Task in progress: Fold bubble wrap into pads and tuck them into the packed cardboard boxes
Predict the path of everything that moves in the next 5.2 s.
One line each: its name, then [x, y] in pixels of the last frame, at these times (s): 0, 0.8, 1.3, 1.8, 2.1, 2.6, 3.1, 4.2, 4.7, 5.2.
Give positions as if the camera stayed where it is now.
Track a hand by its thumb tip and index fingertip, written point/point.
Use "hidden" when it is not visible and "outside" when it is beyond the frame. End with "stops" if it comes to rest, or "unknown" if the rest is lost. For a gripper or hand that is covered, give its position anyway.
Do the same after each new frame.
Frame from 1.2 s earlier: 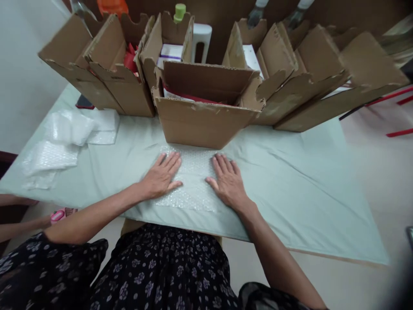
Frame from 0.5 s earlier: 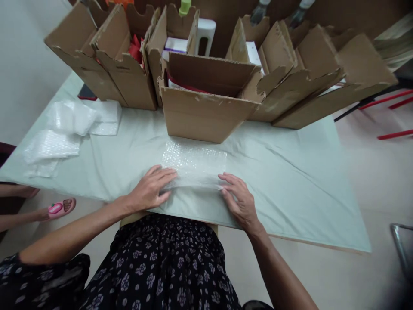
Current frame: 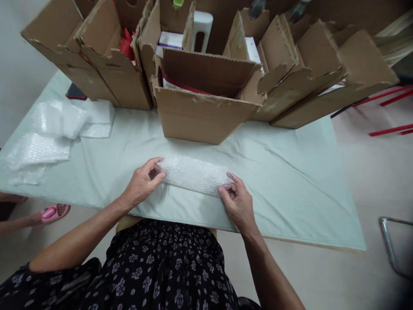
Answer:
clear bubble wrap sheet: [194, 175] [193, 179] [186, 192] [180, 180] [182, 179] [182, 179] [180, 182] [181, 194] [193, 183] [262, 33]
cardboard box with red-and-white pouches: [203, 100] [203, 100] [203, 100] [203, 100] [203, 100] [203, 100] [203, 100] [203, 100] [203, 100] [212, 97]
left hand: [164, 172]/[164, 161] [158, 175]/[162, 158] [181, 166]/[192, 156] [172, 206]/[178, 186] [172, 193]/[174, 181] [170, 194]/[172, 180] [172, 193]/[175, 192] [181, 198]/[184, 188] [182, 196]/[193, 190] [202, 96]/[192, 96]
right hand: [220, 187]/[225, 174] [217, 178]/[221, 182] [194, 218]/[195, 199] [193, 208]/[194, 192] [193, 206]/[202, 183] [191, 204]/[185, 198] [192, 193]/[188, 189] [184, 196]/[185, 190] [210, 182]/[206, 182] [289, 24]/[281, 31]

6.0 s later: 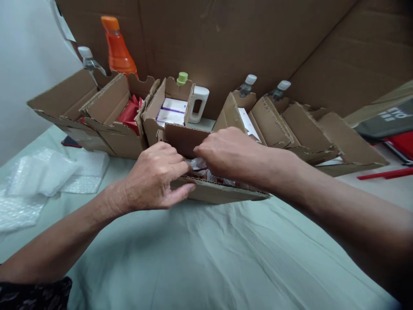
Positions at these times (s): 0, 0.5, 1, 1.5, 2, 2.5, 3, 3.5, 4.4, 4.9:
clear bubble wrap sheet: [202, 157] [194, 162] [194, 162] [194, 162] [194, 162] [194, 162] [194, 162] [194, 162] hidden hidden
cardboard box with red-and-white pouches: [210, 172] [207, 169] [205, 176] [198, 195] [195, 201] [192, 182] [202, 164] [209, 133] [206, 115] [206, 115]
cardboard box with white-and-purple packs: [168, 110] [168, 110] [168, 110] [168, 110] [168, 110] [168, 110] [168, 110] [168, 110] [163, 134] [206, 228]
left hand: [192, 182]/[189, 175] [149, 184]/[147, 156] [180, 197]/[171, 171] [152, 254]/[141, 205] [184, 280]/[156, 232] [193, 272]/[178, 234] [214, 246]/[203, 207] [222, 190]/[214, 162] [138, 203]/[136, 185] [147, 244]/[143, 211]

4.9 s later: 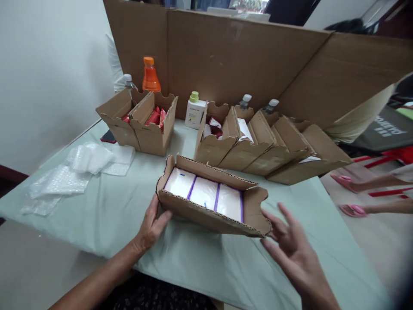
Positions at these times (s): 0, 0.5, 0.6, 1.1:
cardboard box with white-and-purple packs: [210, 200] [228, 165] [233, 167] [232, 167]
left hand: [167, 205]/[164, 186] [187, 181]/[184, 160] [172, 178]/[171, 159] [97, 158]/[97, 158]
right hand: [256, 231]/[264, 202] [228, 190]/[236, 184] [229, 193]/[236, 185] [229, 201]/[235, 194]

